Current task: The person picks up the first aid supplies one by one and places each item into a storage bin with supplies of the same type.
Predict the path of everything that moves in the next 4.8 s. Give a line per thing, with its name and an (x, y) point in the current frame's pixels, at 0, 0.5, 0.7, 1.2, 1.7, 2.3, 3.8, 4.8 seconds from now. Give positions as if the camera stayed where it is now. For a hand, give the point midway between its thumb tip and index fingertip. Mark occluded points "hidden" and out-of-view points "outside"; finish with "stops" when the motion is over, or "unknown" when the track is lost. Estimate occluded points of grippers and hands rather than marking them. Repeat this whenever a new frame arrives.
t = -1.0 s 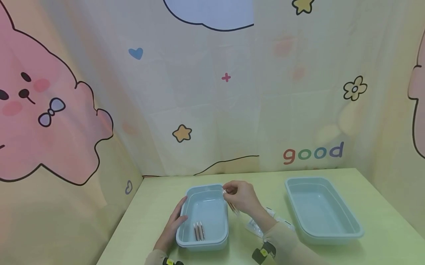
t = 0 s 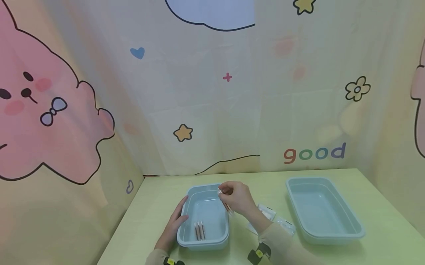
bunch of brown cotton swabs: (226, 204) (223, 204) (221, 204) (214, 228) stops
right hand: (221, 188) (218, 189) (216, 190) (214, 190) (217, 189) (222, 186) (253, 173) (301, 166)

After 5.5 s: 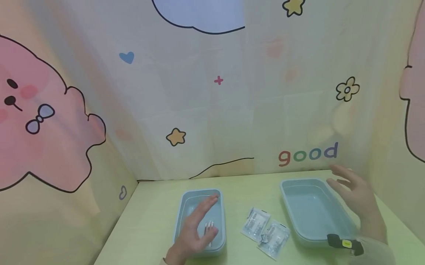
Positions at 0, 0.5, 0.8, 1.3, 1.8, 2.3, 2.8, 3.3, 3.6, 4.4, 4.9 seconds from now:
larger light blue storage bin: (317, 213) (317, 213) (317, 213) (317, 213) (316, 210) (306, 208) (302, 207) (298, 207) (298, 206) (298, 208) hidden
left hand: (218, 208) (232, 214) (232, 216) (239, 217) (251, 221) (257, 221) (261, 226) stops
right hand: (323, 169) (329, 180) (326, 187) (320, 189) (321, 189) (310, 186) (306, 186) stops

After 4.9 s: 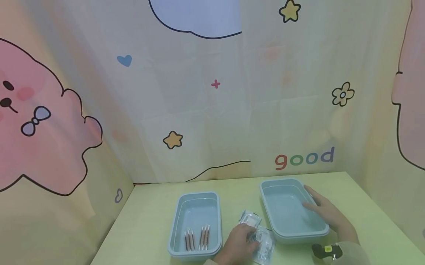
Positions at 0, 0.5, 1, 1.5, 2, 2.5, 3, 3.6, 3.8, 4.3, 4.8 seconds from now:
small blue and white wipe packet: (255, 237) (256, 239) (257, 239) (259, 240) (258, 240) (259, 240) (259, 238) (260, 236) (260, 235) (260, 233) (260, 230)

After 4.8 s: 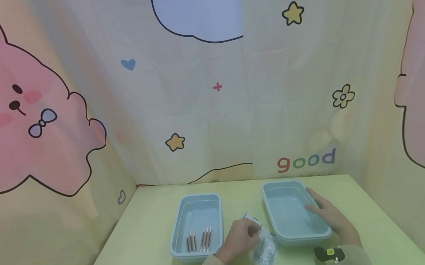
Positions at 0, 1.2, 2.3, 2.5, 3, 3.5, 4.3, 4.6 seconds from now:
small blue and white wipe packet: (262, 232) (266, 222) (271, 221) (272, 220) (274, 220) (277, 221) stops
left hand: (258, 225) (262, 216) (268, 215) (269, 215) (271, 215) (273, 215) (275, 217) (277, 216)

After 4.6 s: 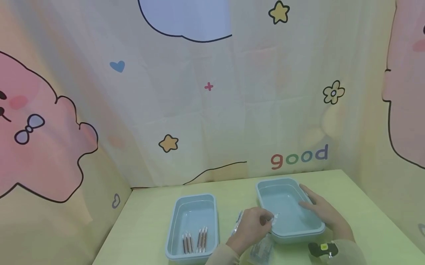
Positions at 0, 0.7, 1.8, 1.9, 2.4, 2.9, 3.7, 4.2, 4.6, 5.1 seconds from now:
small blue and white wipe packet: (274, 219) (277, 218) (285, 229) stops
left hand: (271, 214) (275, 214) (276, 214) (275, 214) (270, 215) (266, 214) (263, 218) (262, 221) (261, 224) (260, 225)

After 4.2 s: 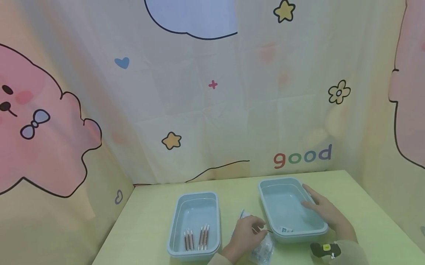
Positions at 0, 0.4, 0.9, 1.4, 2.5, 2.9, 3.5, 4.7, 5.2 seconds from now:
large clear and white medical packet: (263, 248) (263, 248) (263, 248) (263, 248) (263, 248) (266, 246) (264, 240) (258, 237) (257, 234)
left hand: (264, 221) (263, 223) (262, 225) (262, 227) (263, 230) (266, 238) (262, 235) (257, 228) (256, 224)

